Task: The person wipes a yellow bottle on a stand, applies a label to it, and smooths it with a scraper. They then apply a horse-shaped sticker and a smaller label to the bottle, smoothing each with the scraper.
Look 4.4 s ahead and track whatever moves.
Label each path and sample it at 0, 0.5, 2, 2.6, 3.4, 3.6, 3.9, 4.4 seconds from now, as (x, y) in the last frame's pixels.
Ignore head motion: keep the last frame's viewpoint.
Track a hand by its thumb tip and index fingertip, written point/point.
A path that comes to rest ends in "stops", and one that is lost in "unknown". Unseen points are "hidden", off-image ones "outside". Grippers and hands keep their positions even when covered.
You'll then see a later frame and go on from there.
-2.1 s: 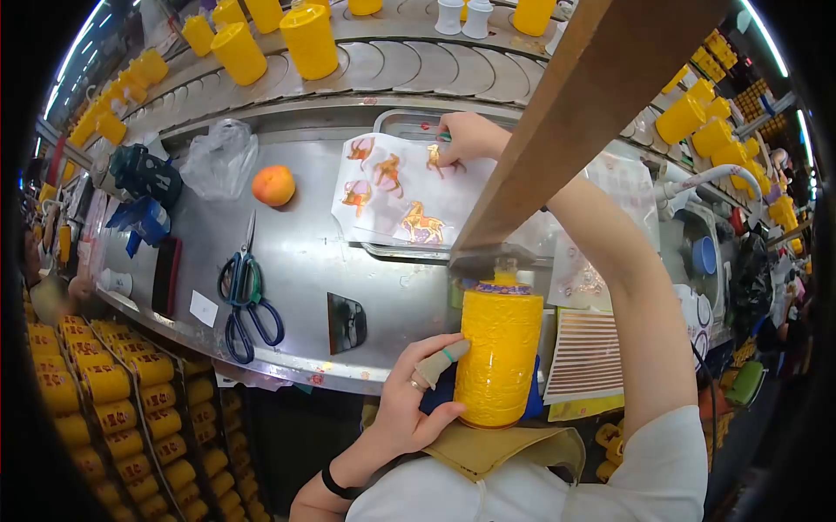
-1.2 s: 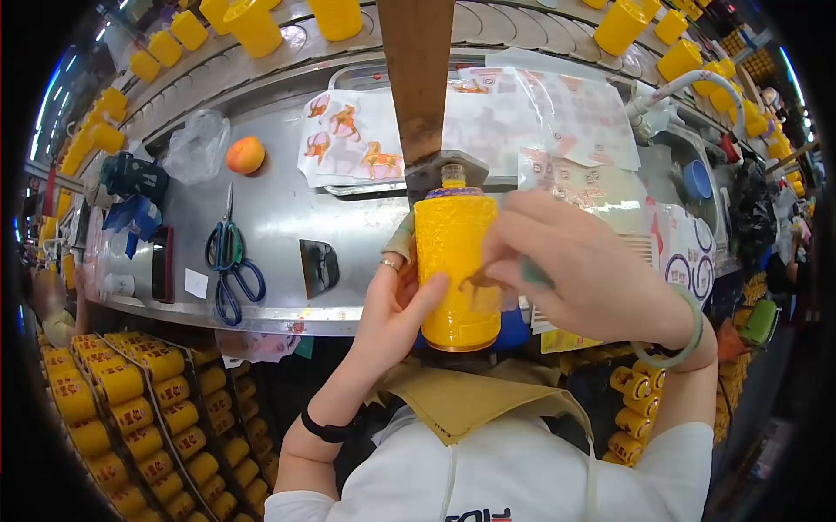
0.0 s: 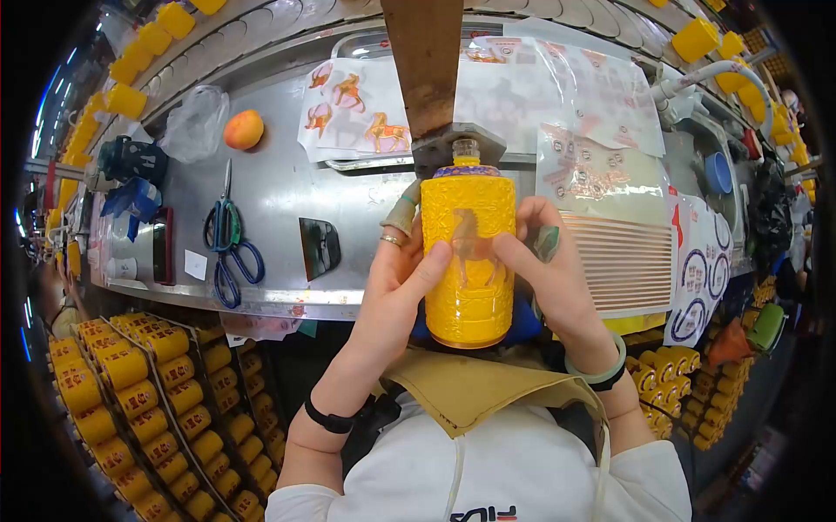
green and black scraper: (546, 243) (555, 241) (546, 246) (546, 247) (544, 178) (456, 243) (488, 234) (549, 251)
left hand: (445, 250)/(427, 190) (433, 248)/(415, 195) (468, 281)/(426, 206) unknown
right hand: (494, 242)/(511, 221) (510, 235)/(513, 227) (496, 245)/(511, 231) (498, 243)/(515, 232) (554, 196)/(559, 147) (490, 240)/(455, 215) (504, 222)/(494, 190) (565, 229)/(561, 214)

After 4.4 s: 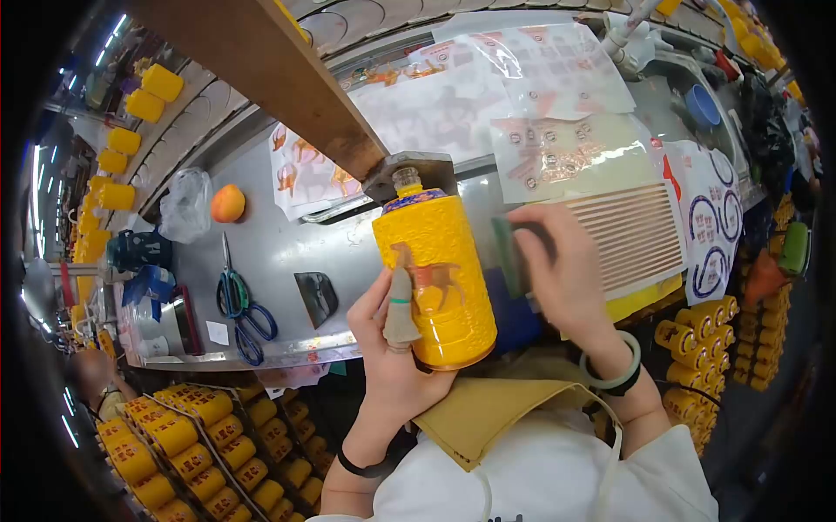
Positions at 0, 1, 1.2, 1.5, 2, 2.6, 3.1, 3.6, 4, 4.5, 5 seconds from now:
horse-shaped sticker: (430, 277) (422, 272) (456, 264) (457, 262) (427, 257) (415, 272) (420, 276) (428, 272) (447, 267) (433, 269) (428, 265)
green and black scraper: (517, 253) (467, 288) (517, 244) (466, 174) (437, 286) (444, 293) (526, 276) (503, 212) (408, 247) hidden hidden
left hand: (464, 337)/(409, 272) (462, 340)/(395, 275) (458, 344)/(396, 277) (468, 345)/(379, 277) (456, 348)/(380, 275) (448, 354)/(384, 269) (500, 367)/(460, 269) (457, 333)/(384, 269) (457, 341)/(381, 279) (463, 342)/(390, 274) (454, 346)/(376, 282)
right hand: (528, 226)/(520, 212) (481, 265)/(473, 241) (535, 226)/(526, 205) (476, 179)/(450, 144) (470, 332)/(449, 327) (475, 340)/(451, 344) (546, 257)/(547, 225) (505, 219)/(491, 183) (454, 264)/(438, 258) (450, 493)/(404, 499) outside

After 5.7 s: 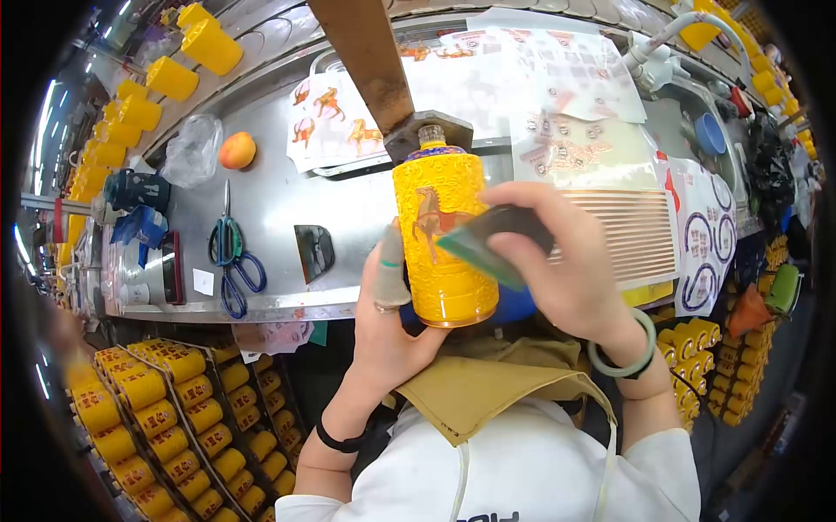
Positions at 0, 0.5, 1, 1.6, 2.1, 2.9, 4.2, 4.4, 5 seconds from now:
horse-shaped sticker: (440, 223) (448, 225) (434, 230) (425, 231) (437, 227) (444, 224) stops
green and black scraper: (494, 243) (535, 195) (633, 246) (697, 162) (656, 144) (515, 285) (529, 275) stops
small red character label: hidden hidden hidden hidden (628, 133) (456, 281) stops
left hand: (459, 309)/(397, 225) (461, 301)/(420, 221) (475, 304)/(413, 221) (475, 305)/(406, 226) (471, 295)/(419, 219) (444, 280)/(395, 206) (424, 280)/(396, 217) (434, 285)/(399, 216) (441, 285)/(399, 218)
right hand: (502, 242)/(495, 196) (550, 185)/(545, 161) (607, 236)/(615, 241) (691, 165)/(687, 149) (640, 141)/(640, 134) (465, 289)/(488, 267) (480, 276)/(496, 265) (475, 280)/(493, 265) (470, 283)/(492, 267)

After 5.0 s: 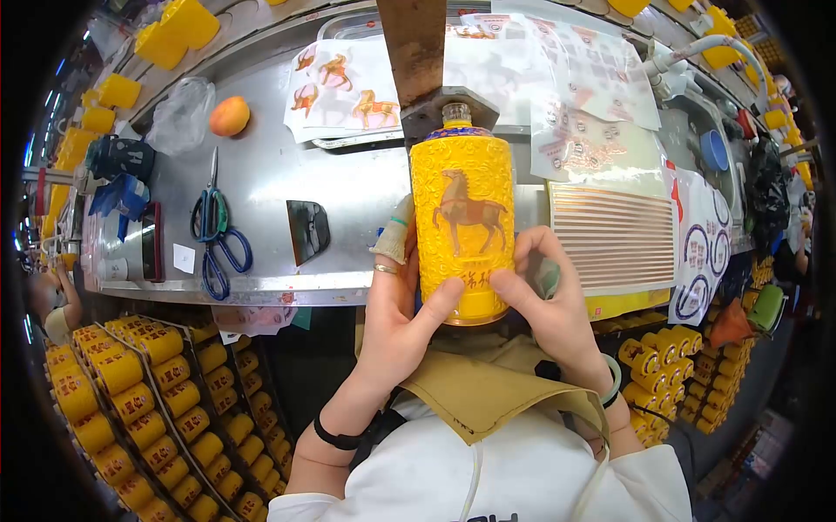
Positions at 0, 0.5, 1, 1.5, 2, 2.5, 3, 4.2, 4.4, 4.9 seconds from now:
green and black scraper: (547, 277) (547, 278) (546, 278) (532, 229) (467, 246) (504, 323) (550, 287) (530, 236) (537, 199) (434, 143)
right hand: (490, 279)/(513, 263) (491, 278)/(514, 262) (489, 279)/(512, 263) (558, 228)/(559, 185) (500, 245)/(465, 219) (519, 357)/(499, 360) (568, 273)/(567, 258) (543, 217)/(539, 202) (559, 186)/(551, 166) (459, 147)/(413, 92)

